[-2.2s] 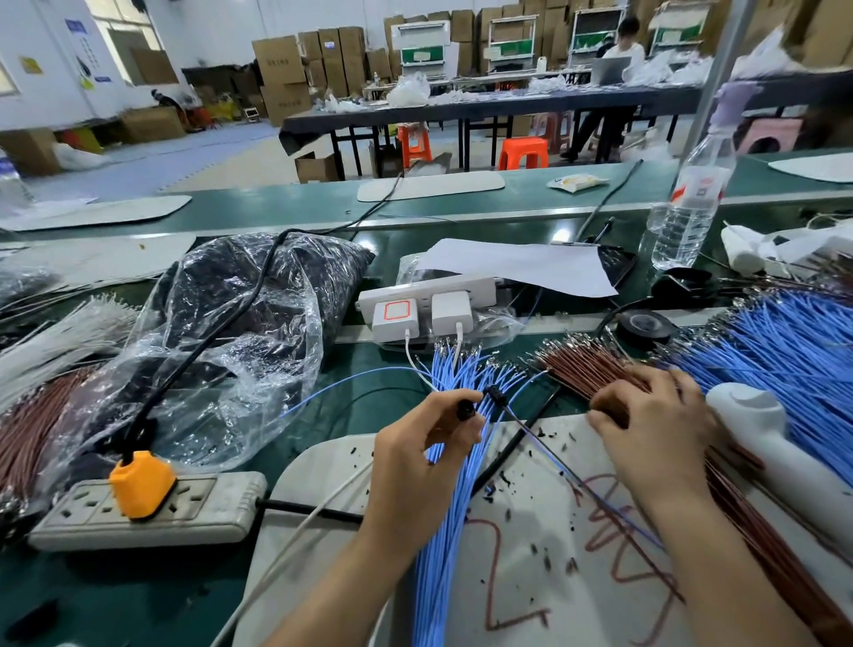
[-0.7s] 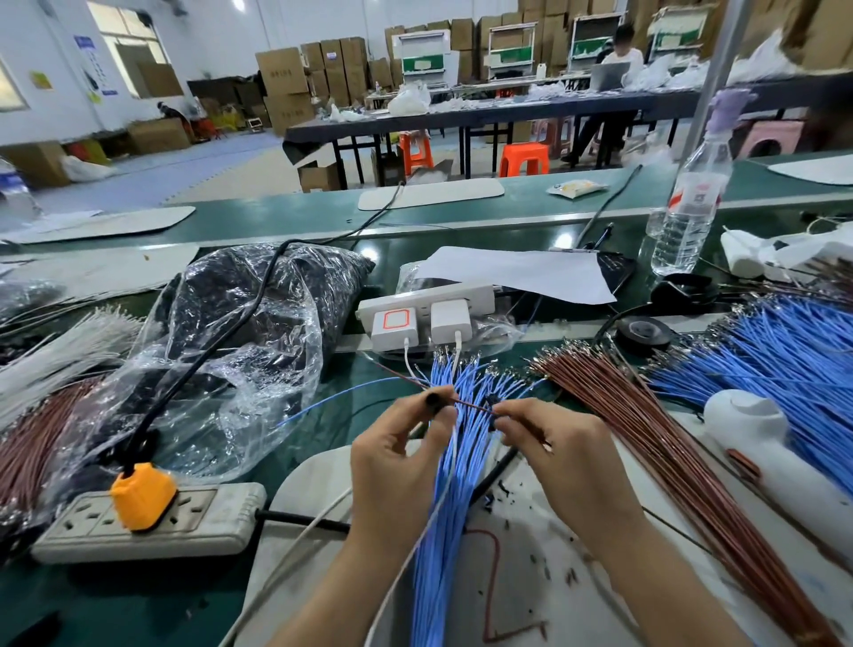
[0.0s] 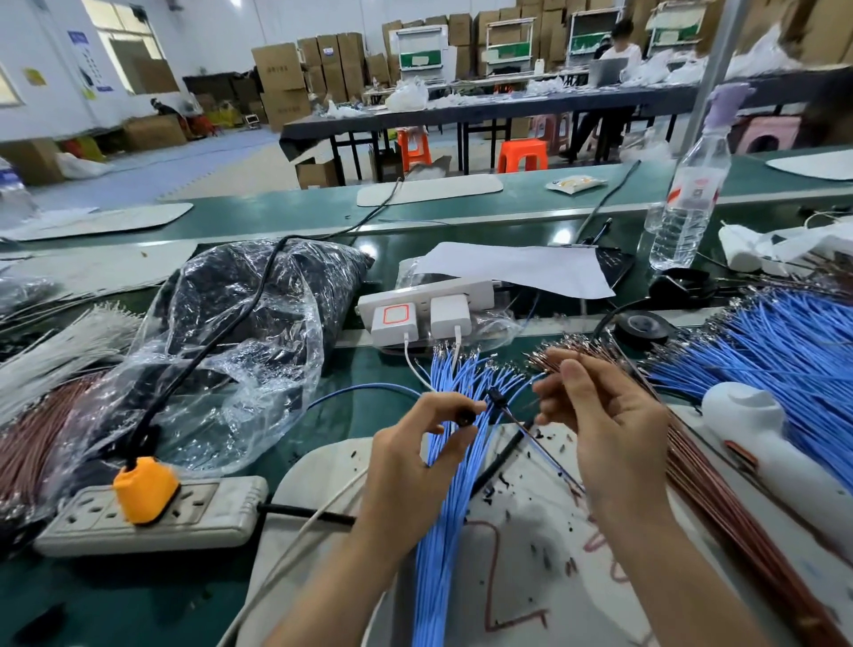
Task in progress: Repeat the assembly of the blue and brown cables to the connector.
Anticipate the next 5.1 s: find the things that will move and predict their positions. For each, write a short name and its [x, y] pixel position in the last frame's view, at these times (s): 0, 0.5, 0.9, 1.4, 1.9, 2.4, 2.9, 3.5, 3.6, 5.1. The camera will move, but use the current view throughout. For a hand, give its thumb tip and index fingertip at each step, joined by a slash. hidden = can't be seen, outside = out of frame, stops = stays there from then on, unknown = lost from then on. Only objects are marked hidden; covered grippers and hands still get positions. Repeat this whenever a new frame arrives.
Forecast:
small black connector: [465, 416] [469, 425] [463, 420] [474, 425] [450, 400] [383, 378] [431, 390] [497, 437] [497, 437] [463, 413]
blue cable: [367, 387] [366, 382] [361, 381] [345, 392] [346, 403] [318, 407] [337, 411] [369, 398] [370, 397] [356, 396]
brown cable: [626, 360] [658, 351] [648, 371] [636, 366] [502, 389] [420, 536] [461, 494] [476, 571] [476, 573] [477, 556]
left hand: [469, 424]/[477, 402] [472, 433]/[476, 416] [465, 426]/[469, 409] [481, 426]/[479, 405] [463, 410]/[457, 399] [387, 384]/[393, 371] [438, 401]/[443, 380] [495, 442]/[510, 414] [495, 442]/[509, 414] [463, 421]/[477, 404]
right hand: [566, 364]/[551, 356] [586, 365]/[556, 381] [593, 375]/[565, 381] [517, 384]/[502, 403] [463, 429]/[465, 429] [444, 566]/[425, 576] [450, 550]/[468, 569] [482, 448]/[489, 447] [482, 445]/[485, 443] [515, 413]/[496, 400]

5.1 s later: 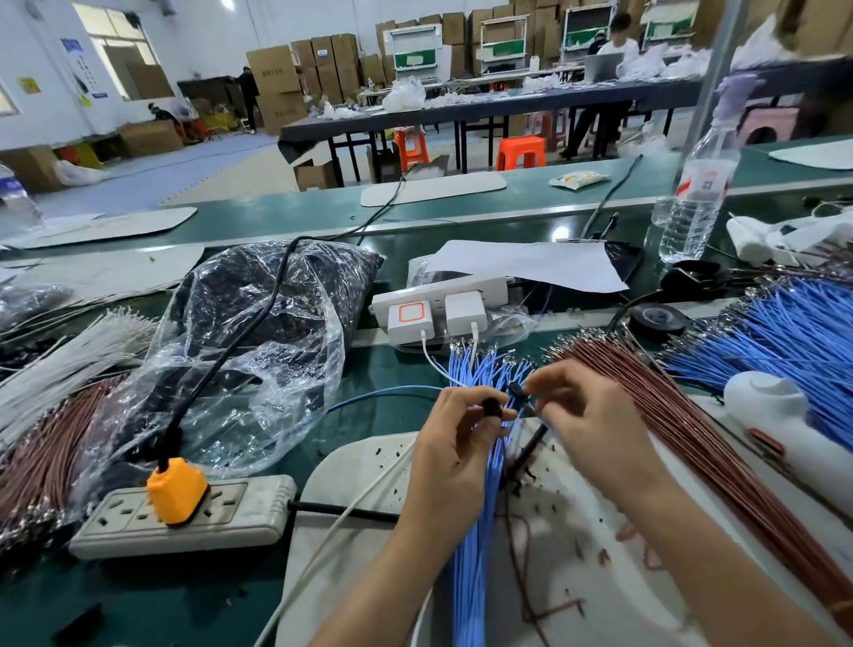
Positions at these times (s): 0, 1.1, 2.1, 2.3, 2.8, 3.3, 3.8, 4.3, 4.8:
small black connector: [490, 407] [481, 400] [503, 416] [506, 419] [525, 427] [526, 435] stops
blue cable: [384, 392] [385, 384] [396, 388] [396, 389] [382, 413] [384, 411] [380, 413] stops
brown cable: [512, 547] [513, 549] [520, 548] [522, 546] [505, 557] [487, 559] [483, 570] [477, 577] [479, 581]
left hand: [490, 414]/[506, 397] [485, 412]/[494, 395] [509, 424]/[515, 404] [512, 427]/[520, 407] [529, 435]/[533, 418] [526, 439]/[529, 433] [526, 443]/[535, 434] [527, 446]/[532, 441] [527, 441]/[535, 434]
right hand: [539, 406]/[521, 393] [546, 361]/[538, 352] [519, 402]/[528, 400] [519, 407]/[528, 404] [528, 406]/[539, 412] [528, 413]/[542, 426] [537, 414]/[555, 431] [535, 423]/[548, 435] [535, 425]/[550, 437]

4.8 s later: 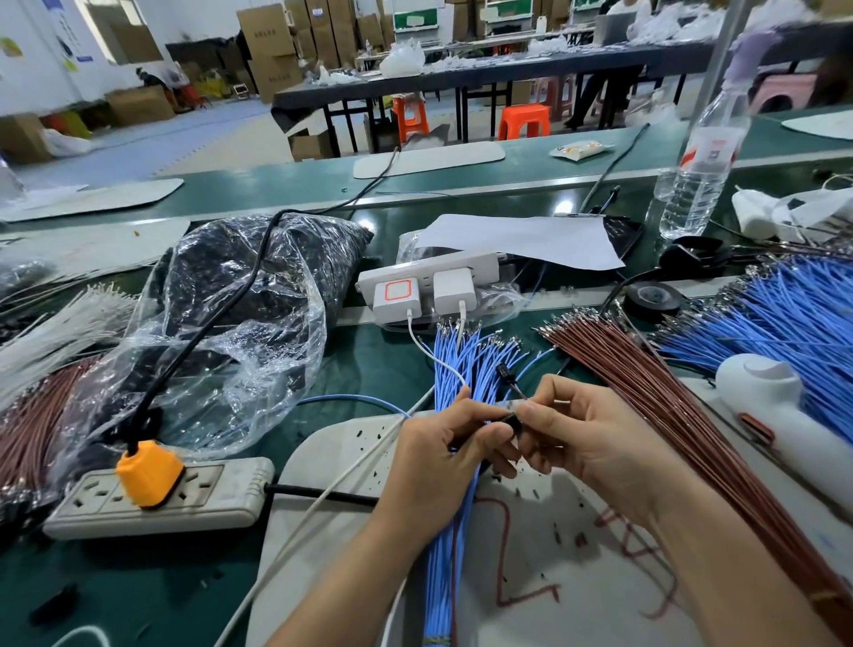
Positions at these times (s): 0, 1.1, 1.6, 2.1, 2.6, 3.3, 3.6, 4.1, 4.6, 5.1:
small black connector: [509, 423] [487, 411] [505, 427] [507, 423] [519, 416] [703, 331] [668, 311] [539, 334] [515, 362] [515, 372]
blue cable: [353, 398] [366, 394] [342, 420] [344, 420] [345, 424] [616, 417] [652, 456] [629, 471] [565, 443] [565, 443]
brown cable: [454, 567] [449, 571] [448, 574] [449, 576] [449, 597] [597, 438] [645, 515] [621, 475] hidden hidden
left hand: [509, 425]/[517, 419] [493, 416]/[503, 398] [510, 437]/[511, 409] [515, 434]/[503, 420] [519, 414]/[529, 386] [560, 465]/[582, 439] [620, 618]/[668, 571] [339, 377]/[326, 390] [266, 382]/[274, 369] [243, 375]/[250, 381]
right hand: [517, 410]/[533, 422] [503, 401]/[507, 410] [516, 406]/[527, 427] [519, 408]/[532, 427] [543, 382]/[500, 420] [697, 320]/[704, 313] [665, 307]/[654, 301] [532, 345]/[526, 330] [519, 361]/[510, 347] [498, 385]/[504, 356]

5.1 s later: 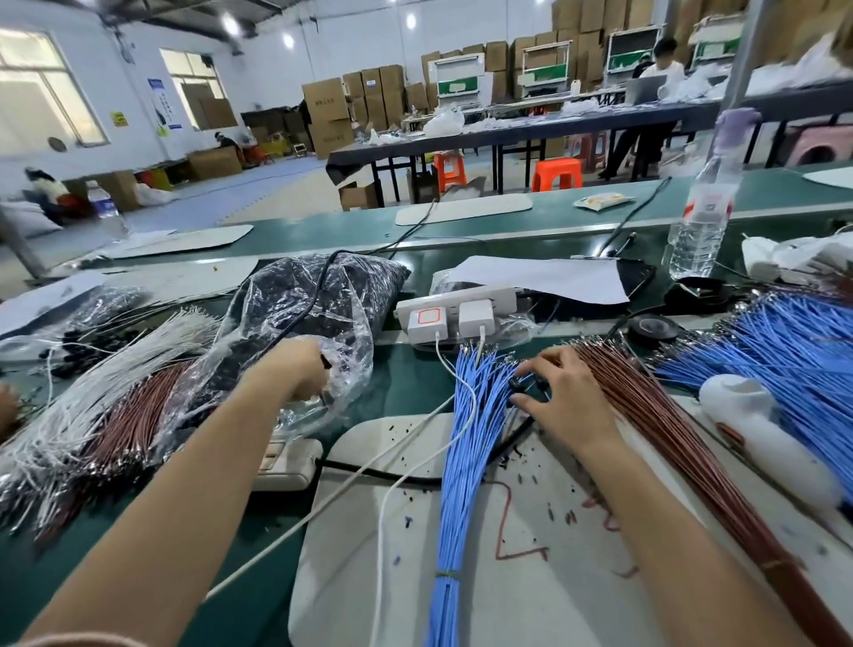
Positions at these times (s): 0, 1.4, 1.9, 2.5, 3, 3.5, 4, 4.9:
small black connector: [524, 382] hidden hidden [544, 376] stops
small black connector: [324, 362] [462, 399] [476, 411] [414, 358] [481, 376] [484, 377] [487, 383] [496, 385]
blue cable: hidden [496, 402] [518, 383] [455, 391] [622, 336] [624, 333] [635, 346] [643, 415]
left hand: [306, 374]/[310, 379] [480, 398]/[489, 402] [510, 414]/[512, 422] [423, 350]/[432, 353] [482, 386]/[482, 361] [486, 389]/[493, 372] [493, 391]/[494, 376] [500, 394]/[486, 374]
right hand: [510, 393]/[517, 370] [497, 389]/[502, 400] [518, 368]/[519, 367] [456, 444]/[455, 448] [554, 335]/[546, 346] [556, 335]/[537, 344] [546, 342]/[527, 352] [506, 364]/[495, 372]

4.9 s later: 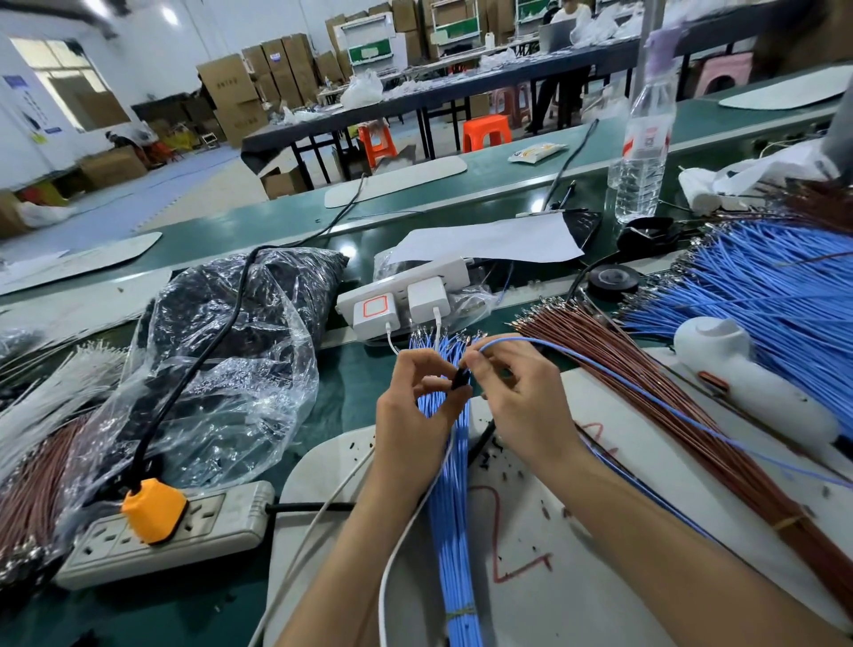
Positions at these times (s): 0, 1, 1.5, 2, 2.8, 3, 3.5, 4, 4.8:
small black connector: [461, 378] [575, 295] [450, 374] [456, 372] [447, 366] [443, 364] [443, 366] [436, 360] [478, 386]
blue cable: [626, 383] [503, 328] [358, 357] [360, 355] [357, 367] [357, 365] [348, 366] [352, 370] [362, 380]
brown cable: hidden hidden hidden hidden hidden hidden [694, 411] [619, 435] [486, 218]
small black connector cap: hidden hidden hidden [460, 372] [541, 351] hidden hidden hidden hidden
left hand: [468, 386]/[448, 368] [376, 359]/[376, 354] [447, 377]/[456, 357] [449, 376]/[448, 370] [456, 370]/[459, 345] [452, 367]/[459, 341] [452, 368]/[457, 349] [446, 364]/[462, 354] [478, 394]/[485, 378]
right hand: [468, 352]/[458, 363] [556, 287]/[585, 273] [439, 373]/[447, 357] [441, 372]/[449, 360] [489, 316]/[488, 316] [579, 353]/[590, 357] [602, 307]/[605, 310] [459, 368]/[459, 359] [518, 297]/[513, 304]

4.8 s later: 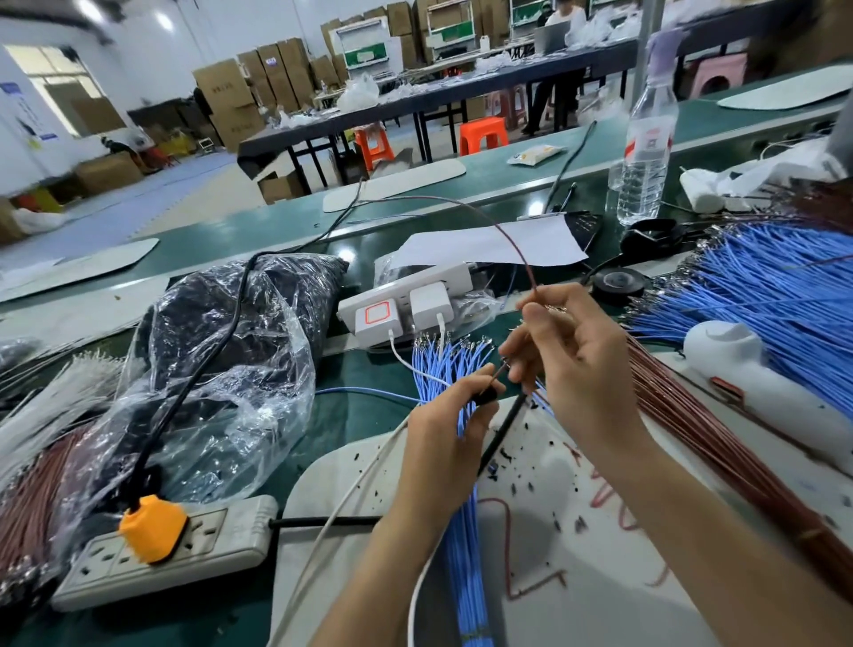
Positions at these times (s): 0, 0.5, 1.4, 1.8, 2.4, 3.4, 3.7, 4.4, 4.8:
small black connector: [485, 395] [479, 393] [479, 394] [472, 391] [467, 383] [466, 382] [464, 384] [435, 369] [388, 368]
blue cable: [367, 391] [368, 391] [366, 393] [359, 396] [352, 401] [351, 406] [349, 407] [339, 403] [332, 406]
brown cable: [493, 224] [537, 240] [475, 249] [451, 270] [519, 259] [545, 313] [537, 320] [479, 293] [453, 488]
left hand: [485, 403]/[493, 387] [482, 402]/[491, 386] [484, 399]/[492, 372] [485, 393]/[489, 359] [473, 388]/[477, 362] [465, 385]/[475, 361] [467, 390]/[473, 365] [450, 373]/[438, 365] [386, 363]/[398, 358]
right hand: [527, 305]/[522, 312] [528, 310]/[520, 317] [490, 338]/[490, 341] [487, 340]/[489, 350] [490, 341]/[500, 354] [490, 339]/[490, 361] [472, 355]/[485, 378] [455, 389]/[457, 393] [474, 529]/[482, 533]

